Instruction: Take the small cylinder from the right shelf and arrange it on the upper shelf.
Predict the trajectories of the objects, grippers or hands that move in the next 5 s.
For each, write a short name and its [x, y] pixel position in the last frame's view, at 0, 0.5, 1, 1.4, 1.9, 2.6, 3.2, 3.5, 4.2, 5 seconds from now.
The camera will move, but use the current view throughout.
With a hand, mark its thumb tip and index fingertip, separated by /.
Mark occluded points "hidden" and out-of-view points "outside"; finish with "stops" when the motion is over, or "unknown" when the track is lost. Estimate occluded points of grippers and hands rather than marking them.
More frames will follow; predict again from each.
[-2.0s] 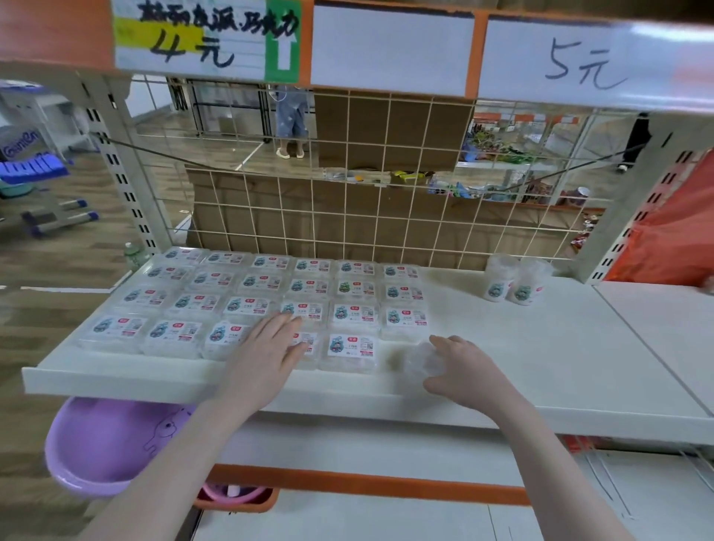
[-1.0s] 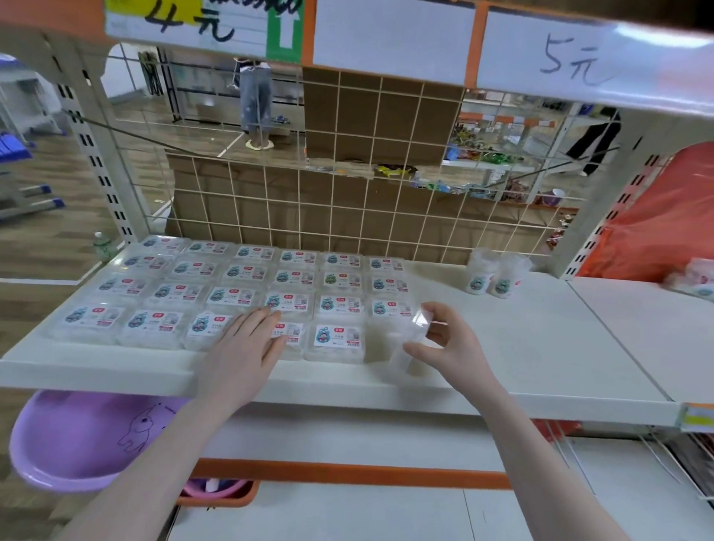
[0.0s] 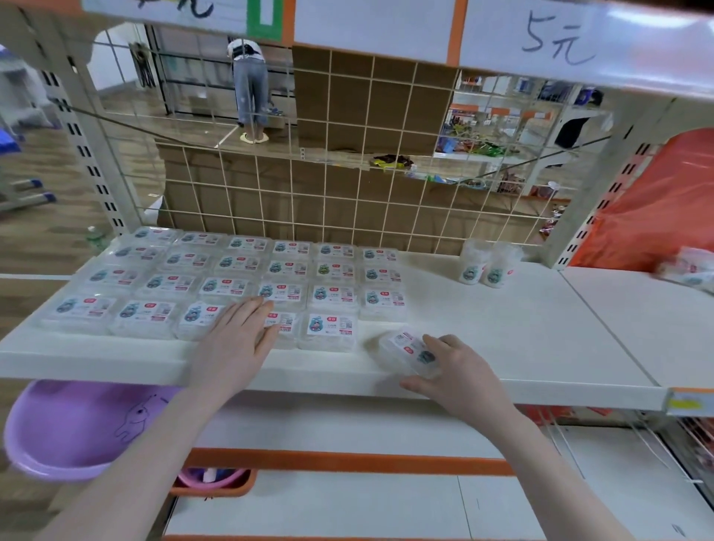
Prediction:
clear plastic box with label: [406, 351] [407, 354] [409, 346] [393, 338] [394, 335] [384, 330] stops
left hand: [270, 329]/[267, 307] [271, 327]/[266, 305] [273, 327]/[267, 306] [274, 325]/[266, 310] [273, 323]/[269, 303] [275, 320]/[271, 301] [329, 325]/[320, 299] [472, 354]/[458, 324] outside/[695, 321] outside
right hand: [396, 376]/[419, 336] [425, 375]/[386, 319] [396, 362]/[410, 338] [374, 332]/[410, 328] [387, 346]/[407, 324] [381, 340]/[398, 323] [468, 361]/[483, 346] [636, 429]/[651, 417] outside outside

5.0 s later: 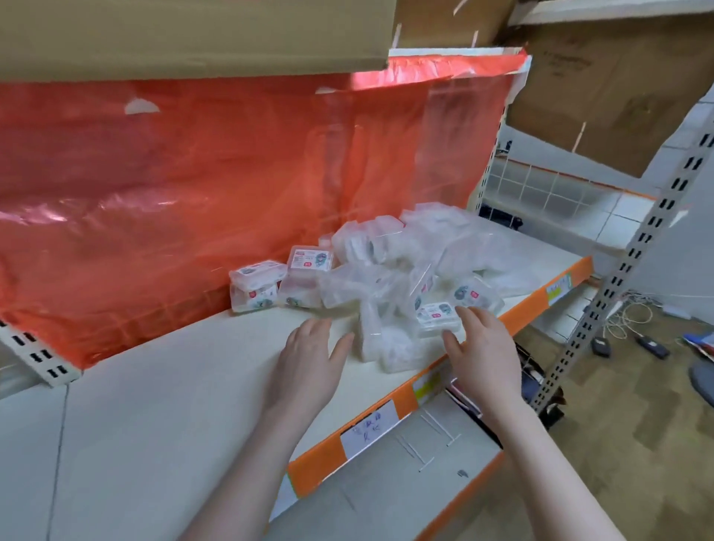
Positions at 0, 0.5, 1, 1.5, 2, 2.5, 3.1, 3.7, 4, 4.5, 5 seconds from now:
clear plastic box with label: [416, 292] [416, 292] [417, 282] [418, 285] [415, 285] [414, 288] [375, 321] outside outside outside hidden
clear plastic box with label: [370, 329] [370, 329] [368, 319] [377, 330] [375, 331] [361, 330] [297, 388] outside hidden hidden hidden
left hand: [345, 332]/[328, 316] [367, 315]/[348, 329] [374, 313]/[364, 342] [388, 322]/[376, 324] [391, 325]/[368, 319] [378, 347]/[364, 333] [311, 411]/[274, 364] outside unknown
right hand: [449, 335]/[459, 312] [441, 300]/[443, 276] [411, 282]/[422, 261] [409, 293]/[421, 267] [407, 300]/[417, 274] [417, 305]/[424, 286] [387, 342]/[381, 309] outside outside outside unknown

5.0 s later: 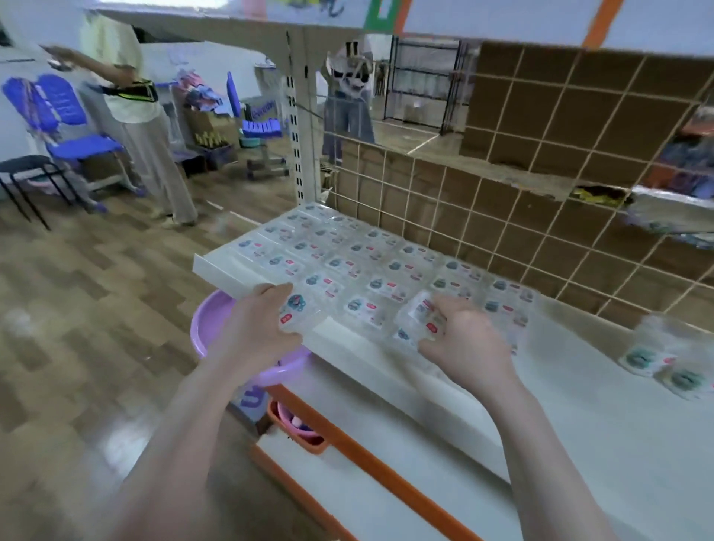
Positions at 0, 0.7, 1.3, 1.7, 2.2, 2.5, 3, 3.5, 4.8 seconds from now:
clear plastic box with label: [423, 318] [287, 259] [294, 249] [292, 246] [287, 257] [285, 255] [282, 255] [266, 248] [233, 252]
clear plastic box with label: [298, 311] [199, 243] [233, 228] [243, 222] [249, 224] [244, 223] [240, 224] [234, 220] [225, 212]
left hand: [295, 330]/[287, 277] [186, 258]/[200, 231] [223, 242]/[230, 222] [230, 235]/[244, 216] [235, 235]/[253, 215] [230, 235]/[248, 215] [226, 235]/[240, 221] [221, 232]/[233, 219] [213, 223]/[223, 209]
right hand: [427, 339]/[427, 308] [278, 271]/[301, 250] [288, 257]/[309, 253] [282, 248]/[312, 248] [285, 281]/[301, 232] [271, 265]/[305, 236] [283, 272]/[292, 233] [252, 256]/[281, 239] [211, 263]/[248, 248]

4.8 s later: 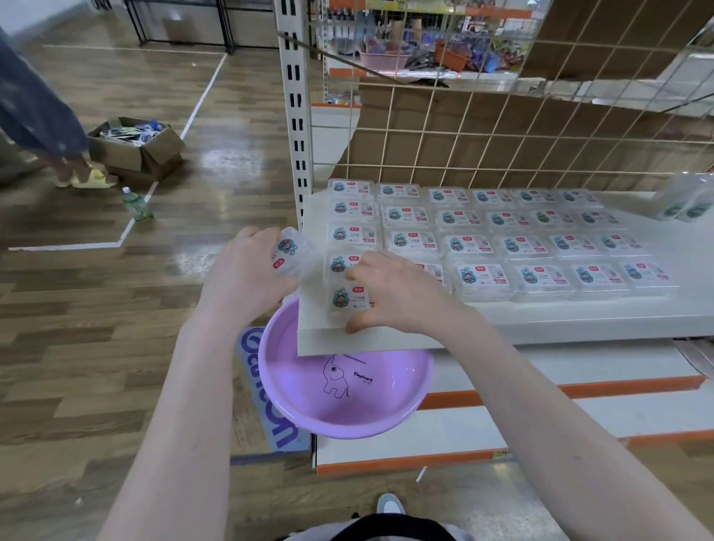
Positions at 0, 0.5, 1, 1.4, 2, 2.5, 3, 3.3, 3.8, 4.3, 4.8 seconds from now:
clear plastic box with label: [291, 252] [278, 258] [291, 272] [370, 274] [475, 260] [482, 264] [480, 259] [486, 264] [481, 269] [488, 302] [479, 296]
left hand: [288, 276]/[278, 250] [279, 285]/[267, 260] [295, 291]/[288, 265] [345, 292]/[337, 248] [436, 283]/[411, 239] [423, 301]/[437, 231] [457, 292]/[437, 234] [443, 299]/[437, 238] [443, 300]/[432, 256] [454, 330]/[428, 287] [443, 323]/[431, 273]
right hand: [339, 330]/[351, 282] [362, 321]/[356, 293] [406, 294]/[404, 275] [475, 273]/[477, 259] [506, 262]/[504, 249] stops

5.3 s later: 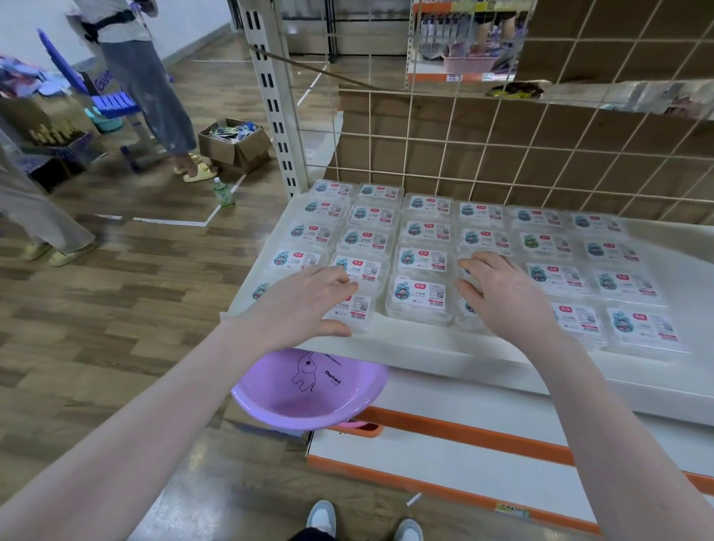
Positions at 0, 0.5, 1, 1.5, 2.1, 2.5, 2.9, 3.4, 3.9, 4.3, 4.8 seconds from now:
clear plastic box with label: [346, 311] [327, 306] stops
left hand: [356, 327]/[360, 280] [356, 324]/[371, 286] [459, 340]/[467, 285] outside outside outside outside outside outside outside outside
right hand: [461, 277]/[462, 261] [499, 301]/[513, 286] [668, 436]/[706, 425] outside outside outside outside outside outside outside outside

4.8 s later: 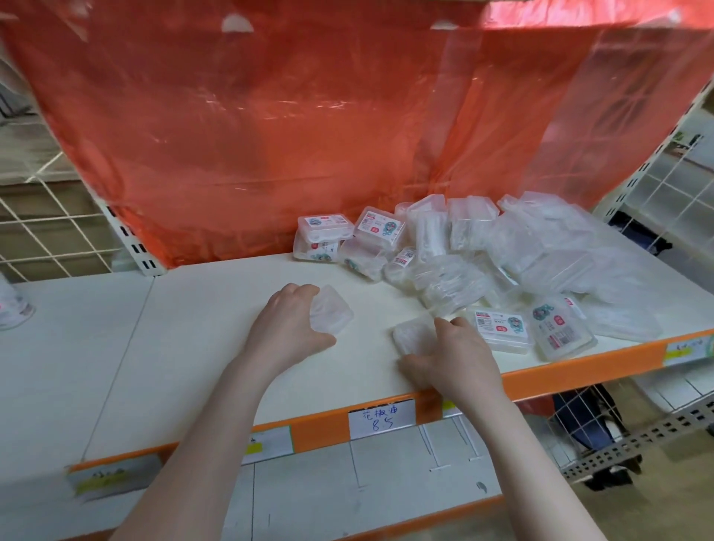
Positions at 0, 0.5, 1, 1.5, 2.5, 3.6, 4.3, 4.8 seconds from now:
clear plastic box with label: [415, 337] [399, 337] [268, 390] outside outside outside outside outside
clear plastic box with label: [328, 311] [294, 337] [122, 421] outside outside outside outside outside
left hand: [333, 334]/[317, 284] [302, 361]/[282, 306] [128, 462]/[102, 382] outside outside outside outside outside
right hand: [404, 353]/[431, 337] [401, 348]/[415, 328] [259, 402]/[281, 367] outside outside outside outside outside

